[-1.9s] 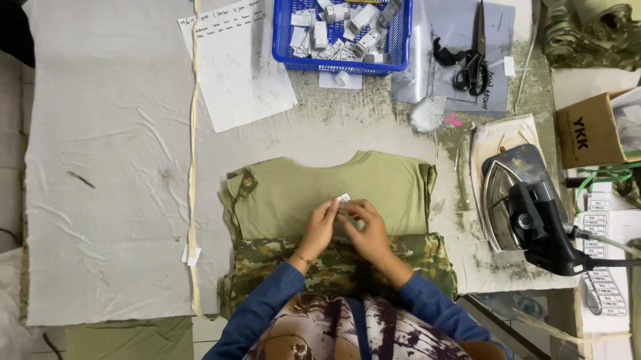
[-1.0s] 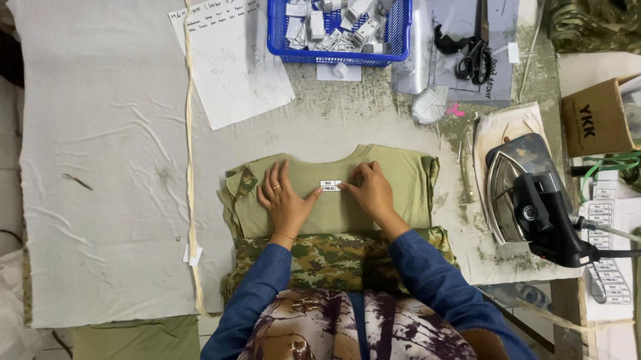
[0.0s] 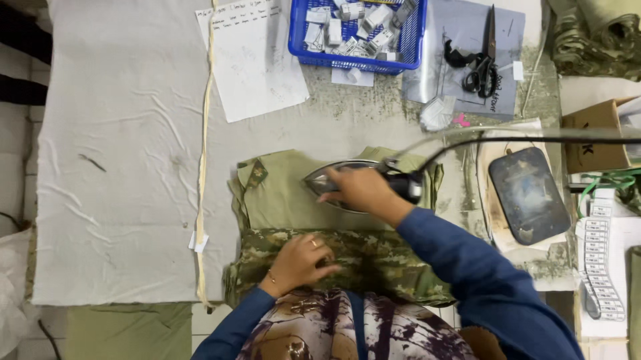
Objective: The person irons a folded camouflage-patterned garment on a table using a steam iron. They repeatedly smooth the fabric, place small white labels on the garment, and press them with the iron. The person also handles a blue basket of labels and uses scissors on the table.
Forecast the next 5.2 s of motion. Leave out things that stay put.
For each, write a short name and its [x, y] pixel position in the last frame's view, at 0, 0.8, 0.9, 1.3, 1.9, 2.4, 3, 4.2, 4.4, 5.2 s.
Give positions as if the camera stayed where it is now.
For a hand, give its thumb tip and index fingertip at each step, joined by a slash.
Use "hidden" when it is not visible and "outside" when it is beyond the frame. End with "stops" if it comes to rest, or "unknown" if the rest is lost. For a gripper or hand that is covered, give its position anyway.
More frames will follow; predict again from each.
black steam iron: [363, 186] [537, 213] [536, 213] [536, 213] [536, 213] [536, 213] [536, 213] [536, 213] [536, 213] [341, 185]
small white label: hidden hidden hidden hidden hidden [374, 152] [338, 195] [339, 183] stops
olive and camouflage shirt panel: hidden [349, 244] [347, 241] [343, 195] stops
left hand: [341, 270]/[327, 258] [353, 239]/[338, 219] [340, 237]/[342, 212] [286, 167]/[274, 162] [285, 158]/[273, 142] [357, 183]/[357, 169] [330, 192]/[341, 187] [327, 187]/[300, 160] [319, 184]/[303, 160] [339, 274]/[330, 258]
right hand: [322, 202]/[331, 173] [474, 176]/[531, 159] [363, 242]/[383, 213] [405, 171]/[407, 165] [433, 114]/[446, 101] [387, 162]/[385, 158] [343, 192]/[342, 185] [348, 185]/[364, 181] [404, 166]/[425, 158] [304, 198]/[303, 172]

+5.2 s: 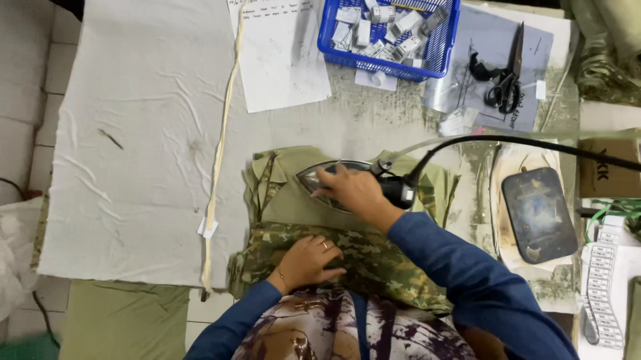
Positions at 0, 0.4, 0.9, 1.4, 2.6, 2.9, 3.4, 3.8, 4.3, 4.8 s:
black steam iron: [356, 186] [536, 226] [546, 241] stops
olive and camouflage shirt panel: hidden [353, 255] [359, 253] [359, 271] [357, 198] stops
left hand: [345, 273]/[338, 257] [343, 240]/[341, 241] [334, 252]/[333, 235] [302, 275]/[308, 266] [304, 163]/[290, 160] [305, 155]/[296, 150] [307, 169]/[305, 158] [359, 188]/[364, 189] [351, 187]/[328, 157] [352, 189]/[329, 156]
right hand: [318, 195]/[319, 169] [533, 189]/[552, 198] [389, 259]/[389, 254] [412, 276]/[410, 261] [420, 175]/[433, 172] [418, 161]/[421, 162] [461, 122]/[469, 111] [357, 205]/[358, 186] [368, 188]/[375, 178] [370, 188]/[385, 182]

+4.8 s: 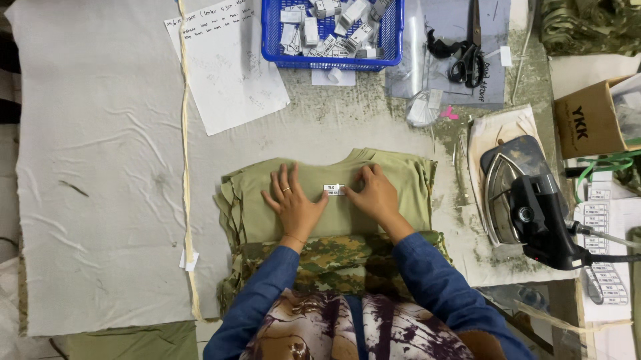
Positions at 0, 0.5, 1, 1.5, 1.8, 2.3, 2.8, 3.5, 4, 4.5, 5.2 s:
black steam iron: [531, 213] [519, 199] [340, 193] [520, 208] [527, 212] stops
olive and camouflage shirt panel: hidden hidden hidden [336, 273] [332, 253] [332, 208] [328, 202] stops
left hand: [326, 195]/[295, 166] [269, 217]/[256, 205] [320, 274]/[314, 271] [329, 251]/[310, 229] [304, 229]/[306, 215] [276, 174]/[261, 177] [263, 180]/[251, 181] [281, 191]/[268, 170] [303, 197]/[301, 183] [323, 204]/[328, 192] [338, 186]/[334, 180]
right hand: [342, 192]/[358, 183] [504, 167]/[527, 171] [300, 205]/[310, 178] [513, 167]/[534, 168] [344, 261]/[351, 228] [390, 159]/[397, 165] [388, 157]/[391, 151] [423, 105]/[424, 100] [442, 106]/[447, 93] [455, 110]/[455, 105] [352, 184]/[357, 175]

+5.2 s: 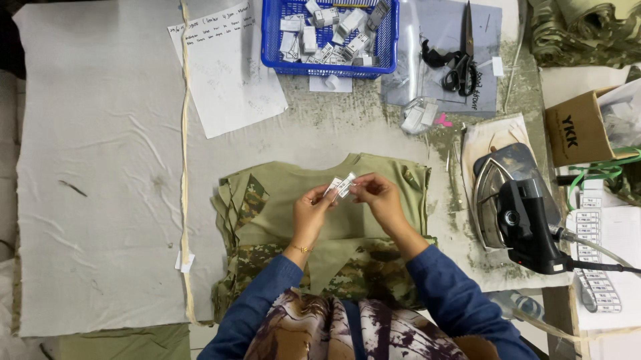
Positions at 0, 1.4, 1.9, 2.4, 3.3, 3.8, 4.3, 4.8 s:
black steam iron: [516, 218] [516, 218] [513, 213] [337, 196] [524, 218] stops
small white label: [342, 186] [326, 196] [325, 194] [325, 194] [325, 194] [325, 194] hidden hidden
olive and camouflage shirt panel: hidden hidden hidden hidden [331, 259] [335, 216] [329, 206] [326, 204]
left hand: [336, 191]/[332, 185] [314, 202]/[280, 176] [251, 191]/[232, 170] [311, 263]/[297, 259] [320, 241]/[325, 238] [271, 212]/[268, 203] [271, 173]/[264, 173] [313, 212]/[311, 186]
right hand: [349, 189]/[354, 181] [340, 196]/[354, 187] [514, 180]/[542, 188] [301, 222]/[305, 189] [328, 219]/[316, 205] [410, 200]/[405, 197] [383, 162]/[385, 158] [419, 120]/[428, 111]

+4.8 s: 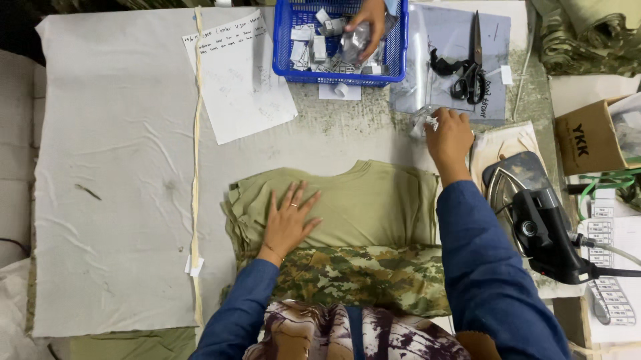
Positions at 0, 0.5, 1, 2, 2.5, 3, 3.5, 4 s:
black steam iron: [536, 228] [536, 228] [536, 228] [536, 228] [449, 206] [406, 200] [526, 218] [526, 217]
small white label: hidden hidden [347, 198] [330, 205] stops
left hand: [322, 218]/[320, 192] [305, 207]/[296, 183] [311, 207]/[292, 183] [310, 204]/[290, 179] [286, 234]/[283, 226] [324, 279]/[319, 275] [323, 276]/[320, 271] [343, 288]/[331, 271]
right hand: [427, 128]/[436, 119] [433, 119]/[437, 118] [355, 202]/[354, 195] [392, 191]/[407, 182] [421, 193]/[440, 175] [370, 197]/[386, 174] [478, 191]/[507, 176] [356, 270]/[358, 266]

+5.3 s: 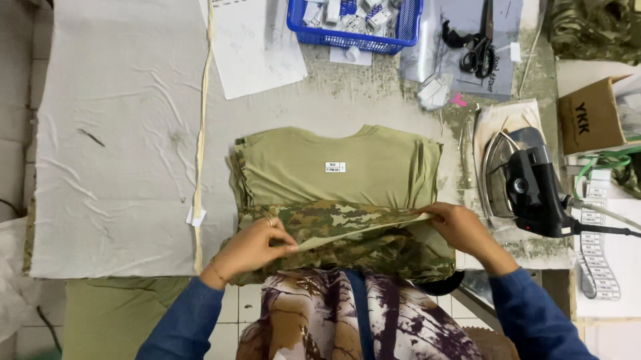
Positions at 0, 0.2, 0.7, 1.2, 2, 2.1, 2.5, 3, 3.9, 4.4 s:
black steam iron: [526, 188] [526, 188] [526, 188] [526, 188] [526, 188] [526, 188] [526, 188] [526, 188] [498, 166] [381, 159]
small white label: hidden hidden hidden hidden hidden [393, 141] [342, 168] stops
olive and camouflage shirt panel: [356, 235] [350, 214] [345, 174] stops
left hand: [292, 249]/[293, 246] [280, 201]/[282, 204] [290, 136]/[282, 137] [280, 130]/[273, 116] [322, 164]/[327, 152] [345, 162]/[347, 148] [339, 165]/[339, 176] [332, 169]/[303, 137] [280, 199]/[272, 184] [316, 236]/[308, 230]
right hand: [432, 223]/[420, 214] [426, 198]/[430, 205] [397, 138]/[408, 139] [441, 86]/[444, 82] [445, 95]/[443, 88] [385, 135]/[385, 133] [347, 169]/[348, 160] [354, 164]/[367, 156] [478, 140]/[501, 129] [349, 158]/[364, 137]

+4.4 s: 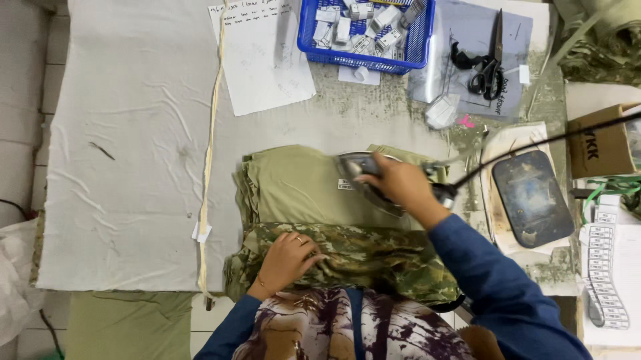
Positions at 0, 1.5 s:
black steam iron: [391, 183] [539, 212]
left hand: [323, 257]/[315, 250] [281, 253]/[276, 243]
right hand: [358, 181]/[373, 159] [426, 241]/[425, 230]

